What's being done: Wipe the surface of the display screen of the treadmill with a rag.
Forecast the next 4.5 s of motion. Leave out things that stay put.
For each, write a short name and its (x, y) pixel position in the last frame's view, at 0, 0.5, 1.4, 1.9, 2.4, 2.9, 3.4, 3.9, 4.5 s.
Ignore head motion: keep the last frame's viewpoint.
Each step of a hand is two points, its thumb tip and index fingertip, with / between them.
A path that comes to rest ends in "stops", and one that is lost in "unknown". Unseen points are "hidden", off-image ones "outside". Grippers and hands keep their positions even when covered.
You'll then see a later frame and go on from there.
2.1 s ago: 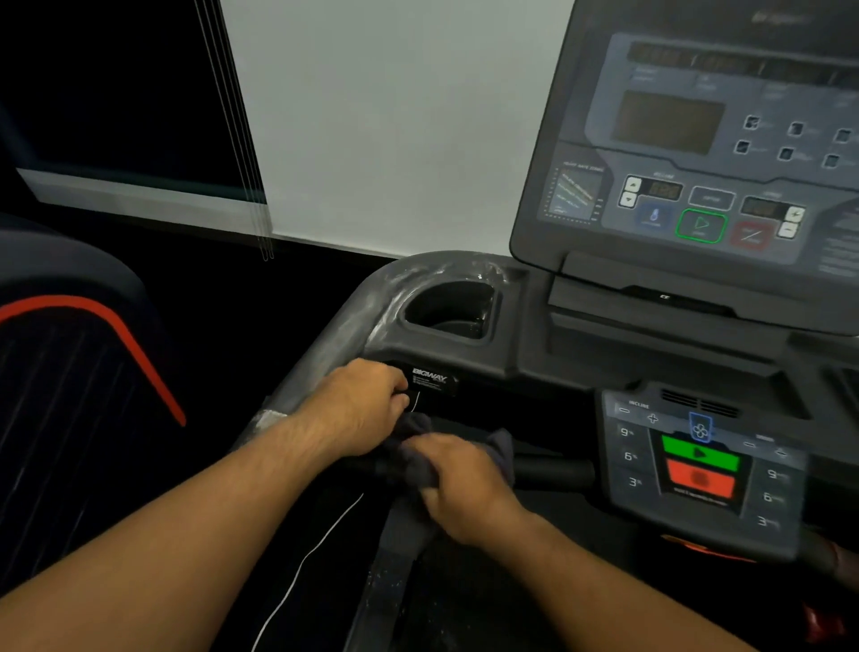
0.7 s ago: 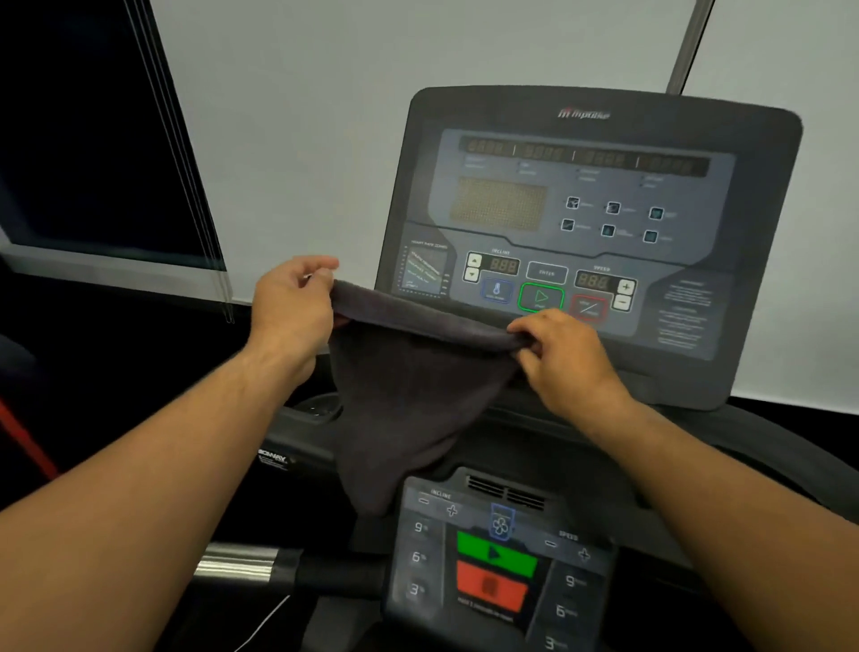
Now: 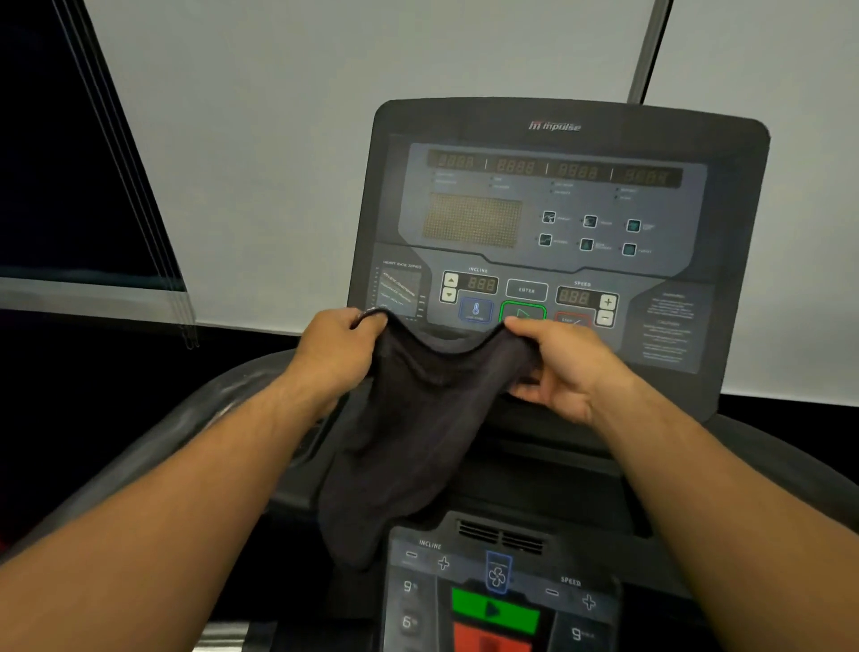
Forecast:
dark gray rag: (409, 419) (459, 314) (453, 457) (497, 349) (612, 239) (666, 181) (697, 175) (676, 239) (664, 313)
left hand: (384, 308)/(381, 341) (389, 203)/(398, 234) (400, 404)/(395, 402) (425, 287)/(426, 296) (563, 190)/(559, 213) (616, 122)/(603, 113) (612, 116)/(605, 97) stops
right hand: (499, 325)/(502, 324) (538, 214)/(537, 229) (513, 435)/(522, 412) (584, 327)/(587, 338) (692, 183)/(713, 170) (624, 179)/(660, 129) (661, 170)/(687, 125) (655, 243)/(656, 199) (648, 335)/(632, 285)

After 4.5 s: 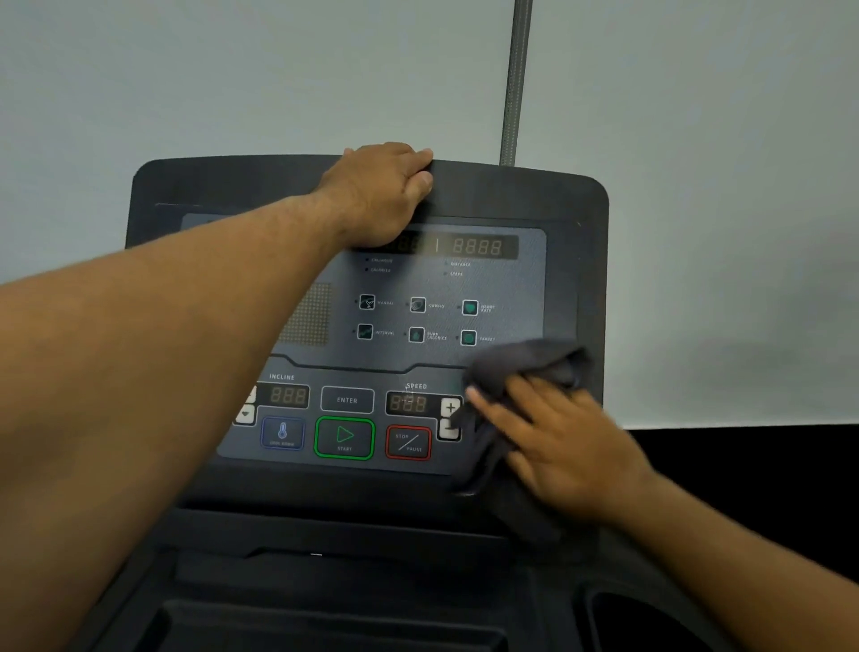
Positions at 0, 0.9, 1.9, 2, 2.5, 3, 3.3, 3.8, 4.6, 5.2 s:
dark gray rag: (517, 417) (507, 288) (390, 408) (438, 389) (336, 360) (394, 225) (316, 401) (363, 239) (476, 280) (265, 220)
left hand: (422, 171)/(424, 155) (334, 170)/(323, 184) (331, 165)/(323, 186) (329, 165)/(322, 184) (327, 157)/(329, 174) (322, 151)/(326, 175) (319, 153)/(325, 169) (319, 153)/(324, 167) (328, 162)/(318, 187) (180, 174)/(183, 193)
right hand: (502, 447)/(477, 382) (472, 296)/(482, 237) (375, 447)/(362, 384) (422, 418)/(404, 356) (317, 381)/(325, 321) (361, 229)/(388, 176) (303, 431)/(296, 370) (336, 242)/(359, 186) (449, 289)/(470, 236) (223, 227)/(245, 170)

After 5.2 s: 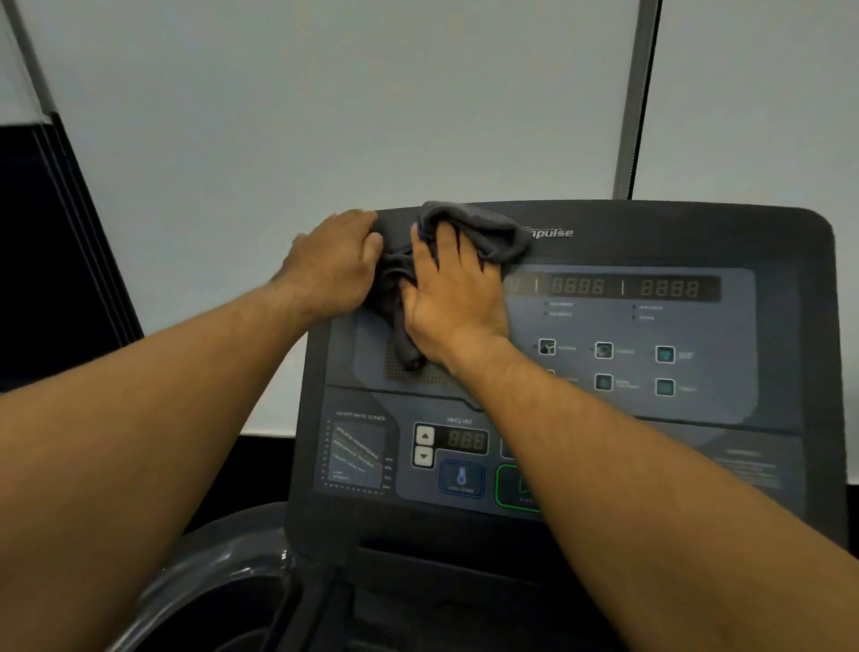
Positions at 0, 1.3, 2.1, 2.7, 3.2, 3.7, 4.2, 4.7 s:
dark gray rag: (440, 266) (508, 319) (470, 404) (362, 389) (585, 471) (336, 462) (594, 492) (341, 472)
left hand: (374, 228)/(372, 245) (302, 272)/(328, 297) (303, 305)/(318, 335) (308, 317)/(313, 349) (303, 341)/(303, 391) (307, 358)/(322, 389) (303, 361)/(323, 400) (308, 370)/(321, 407)
right hand: (406, 275)/(423, 221) (476, 327)/(500, 276) (449, 423)/(454, 368) (340, 411)/(353, 359) (557, 495)/(547, 429) (317, 499)/(318, 437) (574, 536)/(544, 468) (328, 525)/(321, 461)

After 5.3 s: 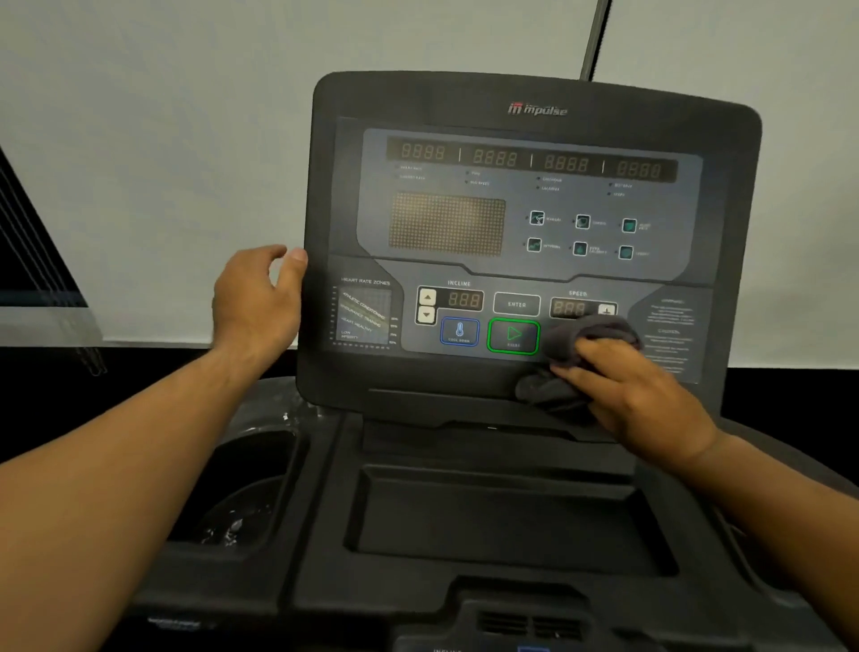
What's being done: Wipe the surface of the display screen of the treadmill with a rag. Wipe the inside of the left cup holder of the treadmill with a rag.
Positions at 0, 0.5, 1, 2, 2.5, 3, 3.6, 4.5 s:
dark gray rag: (577, 360) (427, 385) (563, 478) (545, 485) (333, 464) (288, 405) (284, 397) (275, 424)
left hand: (293, 246)/(285, 248) (375, 403)/(377, 382) (372, 407)/(362, 381) (264, 390)/(266, 372) (155, 407)/(157, 388) (172, 413)/(166, 430) (159, 409)/(165, 428) (159, 401)/(162, 434)
right hand: (574, 373)/(556, 361) (418, 429)/(398, 418) (600, 507)/(541, 486) (577, 502)/(522, 471) (277, 504)/(298, 443) (264, 408)/(284, 370) (252, 406)/(265, 375) (261, 429)/(271, 428)

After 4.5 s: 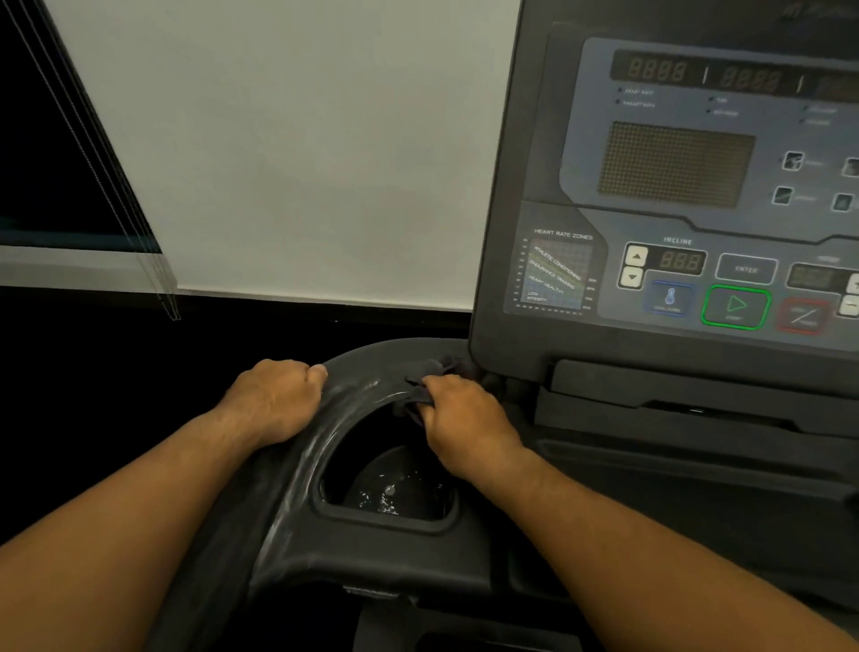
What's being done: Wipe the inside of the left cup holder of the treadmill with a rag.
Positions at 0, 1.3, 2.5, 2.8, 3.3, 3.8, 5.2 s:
dark gray rag: (432, 389) (438, 363) (388, 382) (326, 371) (385, 361) (344, 377) (290, 485)
left hand: (319, 357)/(315, 391) (328, 373)/(312, 396) (267, 352)/(269, 384) (218, 349)/(226, 391) (213, 348)/(211, 395) (226, 353)/(229, 400) (279, 331)/(278, 373)
right hand: (422, 393)/(423, 392) (401, 393)/(409, 355) (361, 365)/(362, 343) (270, 395)/(286, 364) (354, 358)/(356, 355) (284, 404)/(321, 364) (284, 488)/(288, 484)

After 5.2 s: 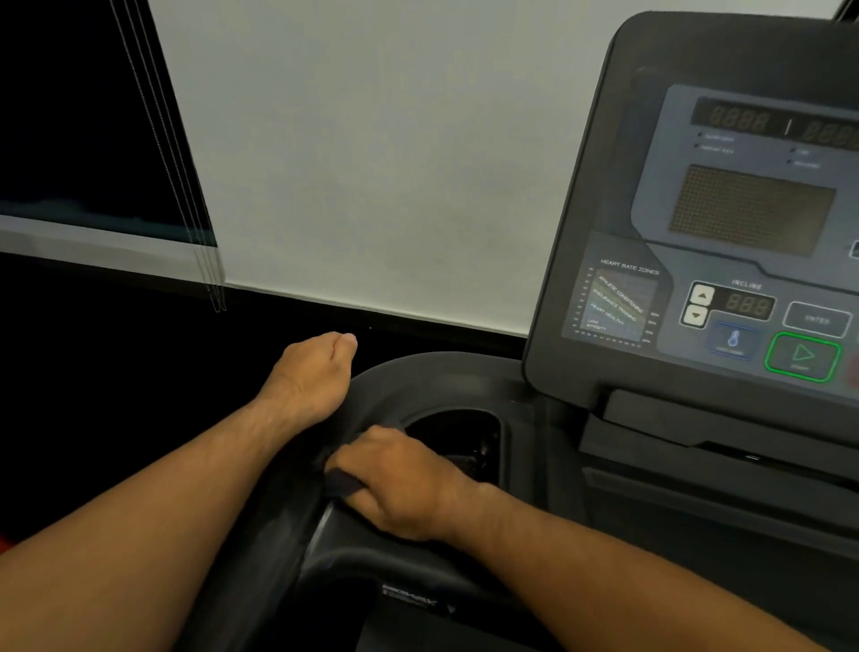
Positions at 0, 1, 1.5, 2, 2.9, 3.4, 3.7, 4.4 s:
dark gray rag: (342, 479) (413, 384) (446, 431) (399, 478) (422, 503) (442, 498) (436, 497) (438, 505)
left hand: (345, 331)/(339, 370) (371, 358)/(360, 394) (372, 360)/(364, 396) (390, 380)/(371, 394) (376, 382)/(367, 392) stops
right hand: (337, 480)/(340, 477) (419, 416)/(400, 378) (437, 460)/(439, 429) (393, 488)/(382, 500) (429, 495)/(436, 508) (449, 471)/(452, 472) (465, 520)/(461, 522) (465, 509)/(460, 517)

